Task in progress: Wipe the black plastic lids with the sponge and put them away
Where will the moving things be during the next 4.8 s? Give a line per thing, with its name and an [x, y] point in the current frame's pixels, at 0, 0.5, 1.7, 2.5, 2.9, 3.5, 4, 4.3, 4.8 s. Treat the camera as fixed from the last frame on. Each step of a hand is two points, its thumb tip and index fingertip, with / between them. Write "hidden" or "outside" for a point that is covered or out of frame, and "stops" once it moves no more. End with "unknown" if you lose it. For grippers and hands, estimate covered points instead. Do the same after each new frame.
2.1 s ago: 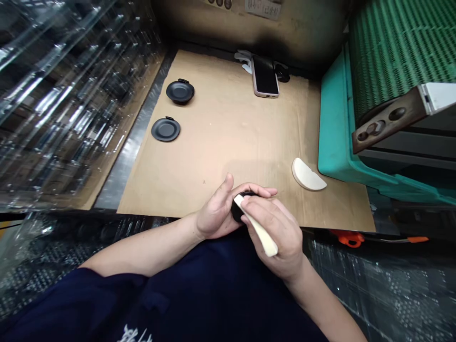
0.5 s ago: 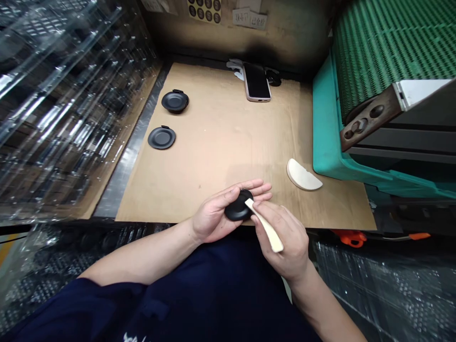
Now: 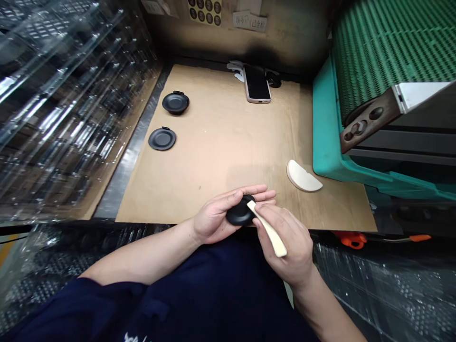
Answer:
cream half-round sponge: [269, 230] [264, 235] [230, 251] [231, 241] [225, 245] [229, 250] [225, 249] [233, 244] [238, 249]
black plastic lid: [240, 210] [239, 206] [240, 201] [244, 201] [246, 200] [242, 200] [242, 202] [242, 198] [239, 203]
left hand: [242, 191]/[266, 188] [239, 186]/[264, 186] [228, 177]/[261, 194] [222, 174]/[260, 200] [221, 175]/[260, 200] [225, 175]/[258, 196] [227, 176]/[256, 197] [233, 183]/[253, 193] [237, 185]/[261, 187]
right hand: [261, 224]/[256, 208] [256, 233]/[249, 217] [225, 241]/[224, 214] [220, 242]/[219, 213] [217, 243]/[217, 214] [219, 242]/[218, 214] [217, 246]/[216, 218] [223, 242]/[222, 213] [233, 240]/[234, 214]

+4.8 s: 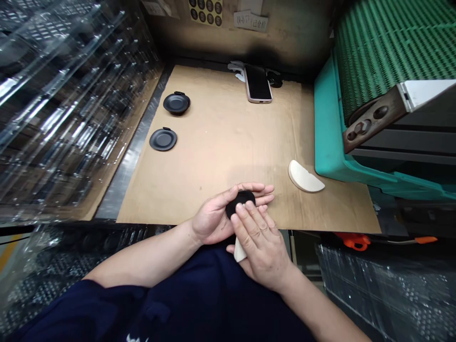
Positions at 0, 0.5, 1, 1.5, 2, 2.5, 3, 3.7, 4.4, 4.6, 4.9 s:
cream half-round sponge: [239, 251] [246, 245] [246, 239] [248, 239] [248, 237] [249, 237] [244, 246] [262, 257] [252, 235] stops
black plastic lid: [240, 203] [240, 207] [241, 208] [240, 212] [240, 213] [240, 214] [241, 207] [241, 207] [241, 210] [241, 207] [239, 205]
left hand: [238, 185]/[262, 187] [240, 189]/[266, 188] [242, 189]/[267, 189] [245, 193]/[269, 191] [246, 196]/[269, 192] [246, 197]/[269, 192] [242, 191]/[265, 187] [234, 179]/[267, 187] [230, 178]/[261, 203] [229, 178]/[259, 201] [229, 178]/[255, 197]
right hand: [234, 241]/[235, 215] [248, 235]/[239, 212] [250, 233]/[243, 210] [253, 231]/[246, 208] [252, 229]/[246, 207] [252, 229]/[247, 206] [244, 236]/[241, 214] [255, 267]/[247, 230] [252, 232]/[238, 213] [250, 233]/[235, 216] [244, 234]/[234, 218]

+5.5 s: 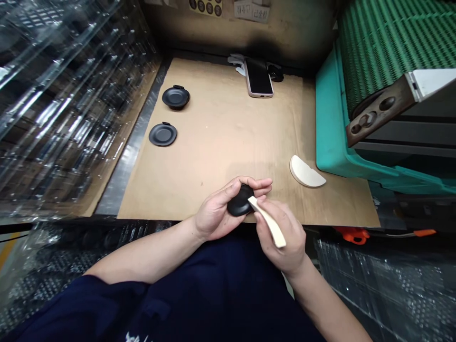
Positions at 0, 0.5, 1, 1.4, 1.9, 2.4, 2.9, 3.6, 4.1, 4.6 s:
cream half-round sponge: [269, 222] [269, 226] [261, 237] [268, 224] [265, 228] [262, 234] [268, 225] [276, 222] [302, 229] [263, 236]
black plastic lid: [240, 200] [246, 205] [247, 205] [247, 208] [247, 210] [250, 207] [249, 208] [254, 206] [248, 205] [247, 206]
left hand: [239, 182]/[257, 187] [243, 183]/[268, 186] [243, 184]/[270, 187] [247, 188]/[271, 188] [249, 189]/[272, 191] [248, 190]/[273, 192] [249, 190]/[269, 192] [252, 194]/[270, 195] [233, 175]/[273, 188] [239, 183]/[270, 191]
right hand: [256, 223]/[254, 207] [259, 222]/[256, 205] [253, 232]/[248, 216] [262, 221]/[256, 204] [260, 222]/[252, 205] [255, 229]/[246, 215] [261, 220]/[256, 202] [264, 218]/[260, 206] [282, 225]/[287, 207] [250, 232]/[246, 219]

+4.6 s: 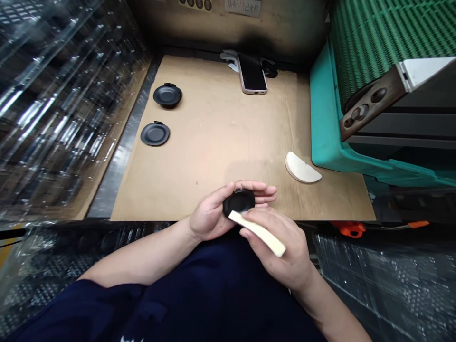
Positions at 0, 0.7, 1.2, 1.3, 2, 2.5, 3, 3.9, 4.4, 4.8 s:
cream half-round sponge: [258, 233] [250, 247] [296, 197] [287, 195] [282, 198] [281, 198] [280, 198] [296, 196] [289, 203] [295, 206]
black plastic lid: [239, 203] [236, 203] [239, 203] [239, 203] [209, 172] hidden hidden [172, 137] stops
black plastic lid: outside outside outside outside outside outside outside [253, 185] [260, 187] [237, 195]
black plastic lid: [155, 134] [155, 134] [155, 134] [155, 134] [155, 134] [134, 133] [138, 133] [144, 133] stops
left hand: [233, 180]/[264, 188] [222, 170]/[257, 193] [253, 224]/[238, 162] [253, 222]/[241, 173] [216, 176]/[221, 157] [191, 136]/[188, 128] [359, 25]/outside [253, 188]/[262, 156] [257, 176]/[260, 157] [227, 177]/[253, 169]
right hand: [246, 230]/[240, 217] [241, 243]/[230, 230] [283, 195]/[284, 187] [275, 193]/[275, 186] [272, 198]/[271, 190] [272, 198]/[270, 191] [272, 199]/[269, 193] [288, 196]/[283, 184] [280, 205]/[277, 192] [282, 204]/[284, 191]

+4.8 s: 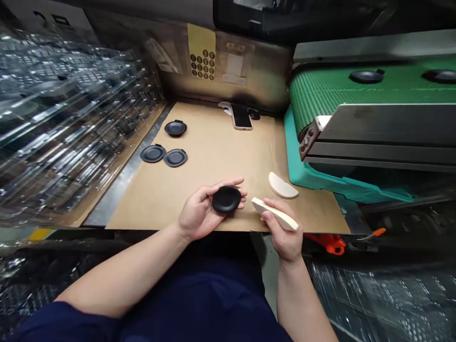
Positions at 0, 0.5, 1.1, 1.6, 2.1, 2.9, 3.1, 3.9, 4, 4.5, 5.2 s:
cream half-round sponge: [276, 215] [236, 226] [229, 217] [230, 222] [228, 225] [226, 215] [231, 225] [244, 207] [246, 215] [250, 221] [240, 231]
black plastic lid: [226, 199] [223, 202] [219, 201] [221, 198] [218, 198] [215, 198] [214, 196] [222, 202] stops
left hand: [219, 186]/[241, 182] [218, 190]/[241, 184] [213, 185]/[235, 192] [207, 178]/[237, 193] [204, 177]/[234, 191] [204, 177]/[233, 192] [211, 183]/[226, 185] [222, 186]/[240, 186] stops
right hand: [265, 213]/[267, 202] [233, 225]/[228, 205] [225, 220]/[217, 201] [228, 221]/[215, 202] [226, 223]/[215, 206] [221, 218]/[212, 201] [224, 222]/[218, 206] [240, 210]/[233, 194] [240, 211]/[232, 196] [242, 220]/[234, 205] [236, 225]/[228, 209]

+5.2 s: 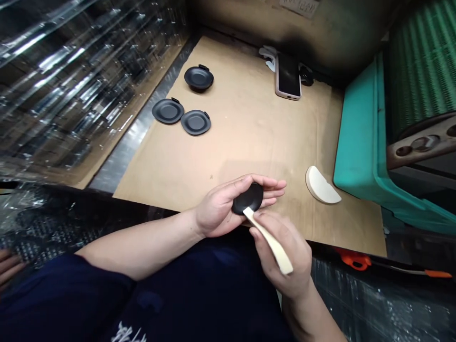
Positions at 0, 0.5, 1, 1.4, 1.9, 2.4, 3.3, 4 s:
cream half-round sponge: [269, 240] [267, 242] [258, 234] [271, 238] [267, 223] [272, 228] [311, 236] [277, 228]
left hand: [250, 175]/[277, 184] [245, 173]/[269, 187] [236, 164]/[277, 198] [235, 165]/[278, 189] [247, 180]/[279, 182] [249, 181]/[279, 186] [236, 164]/[285, 182] [246, 181]/[281, 179]
right hand: [261, 227]/[258, 210] [254, 232]/[252, 217] [250, 227]/[247, 211] [258, 229]/[257, 212] [266, 217]/[263, 200] [267, 221]/[261, 203] [284, 218]/[301, 204] [272, 222]/[270, 205]

